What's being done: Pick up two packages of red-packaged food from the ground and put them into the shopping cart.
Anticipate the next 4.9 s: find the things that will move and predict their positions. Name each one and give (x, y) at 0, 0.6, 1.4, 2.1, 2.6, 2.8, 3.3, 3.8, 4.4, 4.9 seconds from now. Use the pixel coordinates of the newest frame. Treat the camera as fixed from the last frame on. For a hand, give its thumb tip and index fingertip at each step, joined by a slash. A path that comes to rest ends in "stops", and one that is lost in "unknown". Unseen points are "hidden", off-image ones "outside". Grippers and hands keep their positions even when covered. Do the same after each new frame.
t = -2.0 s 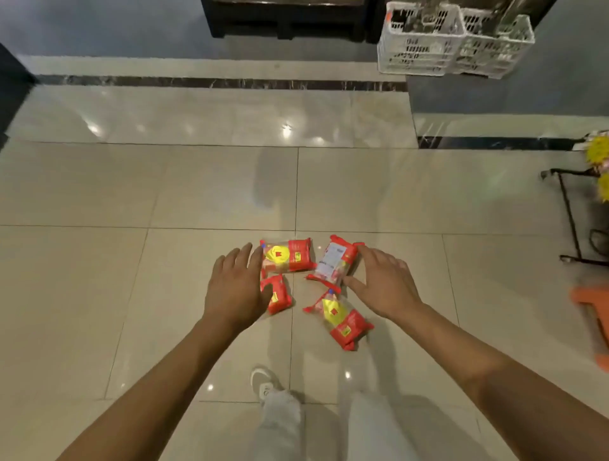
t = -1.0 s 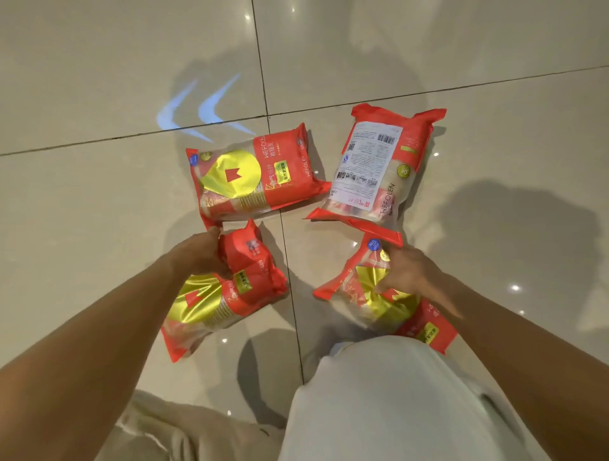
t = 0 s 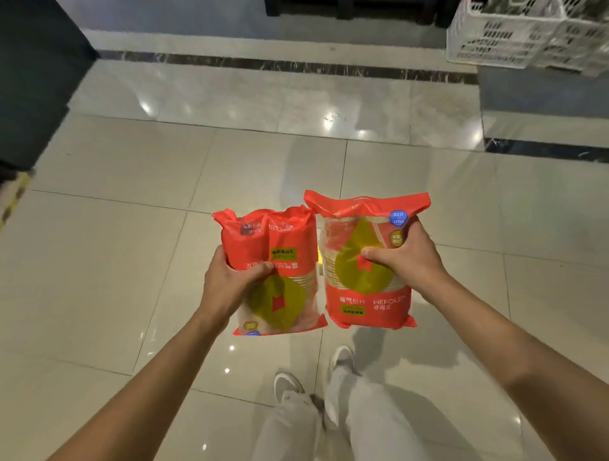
red food package with yellow circle: (273, 274) (54, 440) hidden hidden hidden hidden hidden hidden hidden hidden
red food package with yellow circle: (367, 261) (276, 252) hidden hidden hidden hidden hidden hidden hidden hidden
left hand: (275, 263)/(249, 241) outside unknown
right hand: (360, 250)/(385, 219) (240, 241)/(252, 143) unknown

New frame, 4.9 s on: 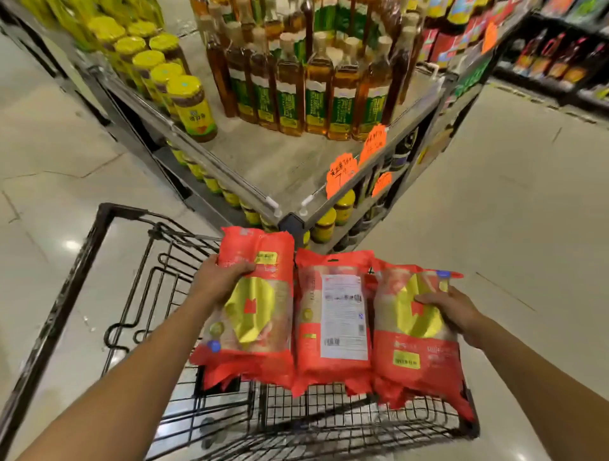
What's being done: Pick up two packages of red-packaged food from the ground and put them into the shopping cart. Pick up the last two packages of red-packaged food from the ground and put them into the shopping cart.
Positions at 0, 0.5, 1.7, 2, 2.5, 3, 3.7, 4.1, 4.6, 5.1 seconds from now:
red food package with yellow circle: (417, 328) (412, 323) (597, 453) stops
left hand: (255, 265)/(239, 266) (255, 268)/(236, 273) outside unknown
right hand: (414, 302)/(417, 297) (405, 292)/(422, 291) outside unknown

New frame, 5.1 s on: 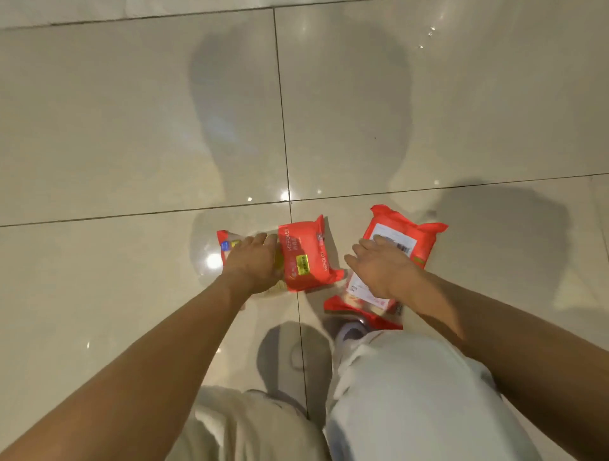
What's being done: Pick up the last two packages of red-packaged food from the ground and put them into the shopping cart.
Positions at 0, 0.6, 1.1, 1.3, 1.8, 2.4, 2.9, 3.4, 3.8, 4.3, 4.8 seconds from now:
red food package with yellow circle: (279, 259) (278, 271) (189, 254) hidden hidden hidden hidden hidden hidden hidden hidden
red food package with white label: (388, 266) (393, 267) (391, 226) hidden hidden hidden hidden hidden hidden hidden hidden
left hand: (284, 271)/(275, 237) (289, 270)/(282, 238) (189, 260)/(140, 230) unknown
right hand: (372, 278)/(354, 257) (377, 267)/(359, 253) (425, 255)/(447, 185) unknown

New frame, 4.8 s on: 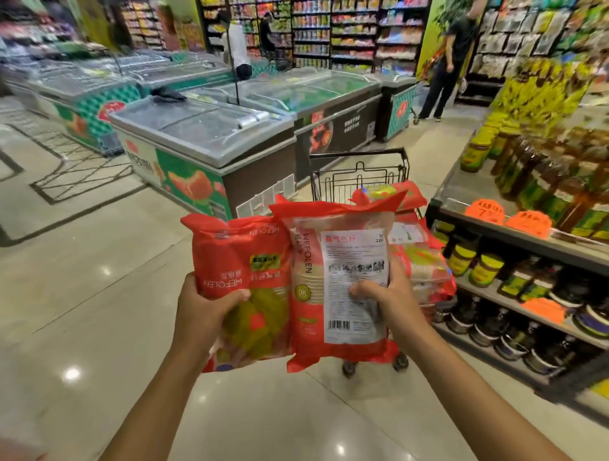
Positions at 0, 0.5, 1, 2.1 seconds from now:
red food package with yellow circle: (244, 291) (269, 202) (327, 161) (392, 220)
red food package with white label: (341, 283) (334, 209) (376, 177) (409, 241)
left hand: (252, 288)/(219, 265) (272, 200)/(258, 187) (333, 158)/(323, 151) (402, 212)/(401, 215)
right hand: (350, 292)/(361, 256) (337, 214)/(353, 202) (379, 178)/(394, 172) (417, 235)/(420, 247)

